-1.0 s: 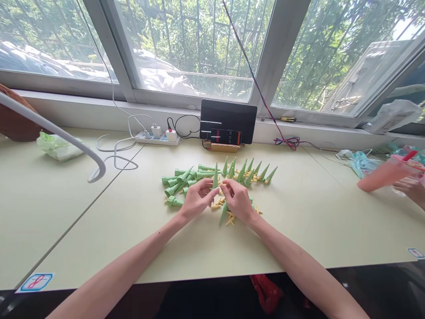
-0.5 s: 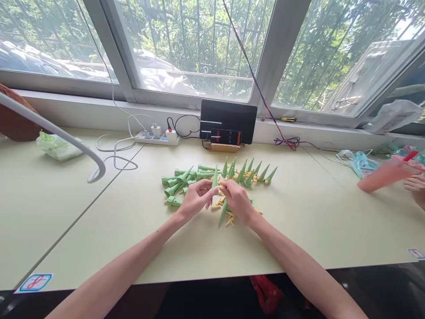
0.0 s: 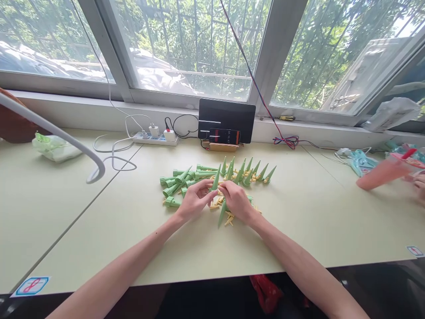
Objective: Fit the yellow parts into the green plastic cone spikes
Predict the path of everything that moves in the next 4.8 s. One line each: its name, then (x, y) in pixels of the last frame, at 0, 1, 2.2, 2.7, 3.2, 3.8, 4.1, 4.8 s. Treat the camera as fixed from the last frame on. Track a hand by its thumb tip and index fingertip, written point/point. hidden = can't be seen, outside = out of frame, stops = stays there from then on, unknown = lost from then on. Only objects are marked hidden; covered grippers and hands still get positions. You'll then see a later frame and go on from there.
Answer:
green plastic cone spike: (216, 181) (215, 178) (217, 177) (227, 187) (215, 177) (218, 178) (220, 181) (215, 175)
left hand: (218, 192)/(219, 185) (218, 188)/(219, 180) (218, 188)/(219, 182) (218, 195)/(224, 186) (216, 187)/(215, 181) (218, 190)/(217, 181) (216, 191)/(220, 180) (216, 184)/(216, 180)
right hand: (221, 188)/(221, 193) (221, 186)/(218, 185) (223, 187)/(220, 189) (227, 185)/(224, 195) (220, 187)/(218, 181) (221, 188)/(219, 193) (220, 188)/(220, 197) (218, 189)/(218, 185)

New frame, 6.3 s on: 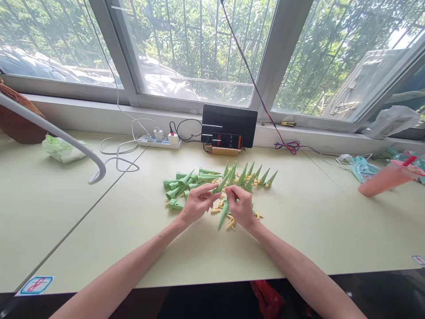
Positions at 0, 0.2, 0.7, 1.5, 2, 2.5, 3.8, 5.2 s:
right hand: (227, 189)/(226, 198) (228, 188)/(227, 199) (224, 189)/(223, 186) (222, 192)/(219, 191) (223, 193)/(221, 198) (220, 195)/(222, 201) (221, 192)/(222, 195) (222, 189)/(223, 196)

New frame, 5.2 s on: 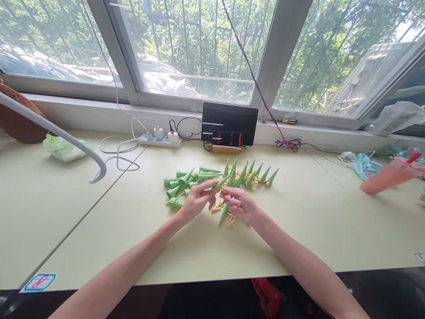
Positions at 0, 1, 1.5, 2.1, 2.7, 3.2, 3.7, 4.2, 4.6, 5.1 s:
green plastic cone spike: (221, 183) (222, 181) (223, 182) (228, 181) (228, 182) (228, 181) (224, 182) (216, 180) (212, 189) (214, 191)
left hand: (219, 191)/(223, 181) (220, 189)/(224, 183) (219, 188)/(225, 187) (221, 190)/(221, 202) (222, 190)/(222, 201) (221, 190)/(222, 200) (220, 188)/(222, 197) (219, 189)/(216, 181) (217, 195)/(216, 190) (217, 193)/(217, 192)
right hand: (222, 187)/(224, 194) (222, 190)/(226, 199) (222, 191)/(228, 200) (220, 194)/(230, 202) (220, 194)/(230, 201) (219, 193)/(229, 201) (220, 191)/(229, 202) (227, 184)/(230, 196) (227, 188)/(224, 188) (222, 194)/(219, 192)

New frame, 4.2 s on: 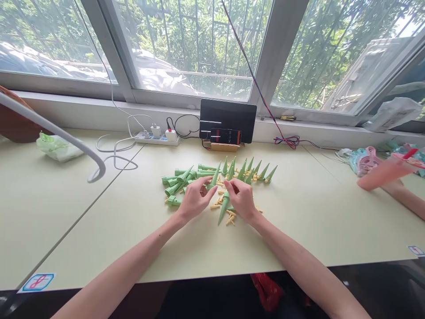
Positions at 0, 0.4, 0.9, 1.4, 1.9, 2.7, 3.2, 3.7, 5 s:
green plastic cone spike: (214, 178) (211, 187) (213, 189) (214, 187) (214, 189) (214, 187) (215, 185) (215, 184) (213, 188)
left hand: (218, 187)/(214, 179) (216, 193)/(215, 188) (215, 191)/(216, 190) (216, 190)/(210, 194) (211, 187)/(212, 192) (213, 190)/(216, 187) (221, 197)/(218, 193) (219, 198)/(218, 195) (214, 191)/(216, 187)
right hand: (226, 182)/(229, 193) (225, 186)/(223, 186) (221, 192)/(217, 189) (222, 193)/(216, 193) (223, 192)/(217, 190) (223, 190)/(217, 189) (223, 186)/(217, 186) (221, 188)/(216, 189) (224, 186)/(219, 183)

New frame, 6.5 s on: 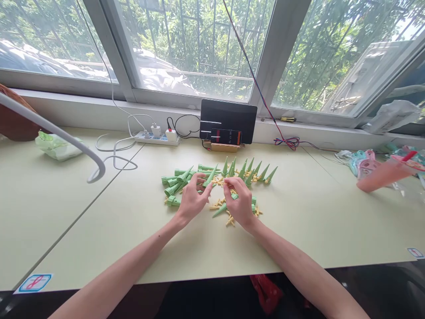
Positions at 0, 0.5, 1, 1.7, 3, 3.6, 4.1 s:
left hand: (215, 183)/(208, 177) (216, 186)/(210, 178) (216, 189)/(216, 180) (218, 189)/(217, 184) stops

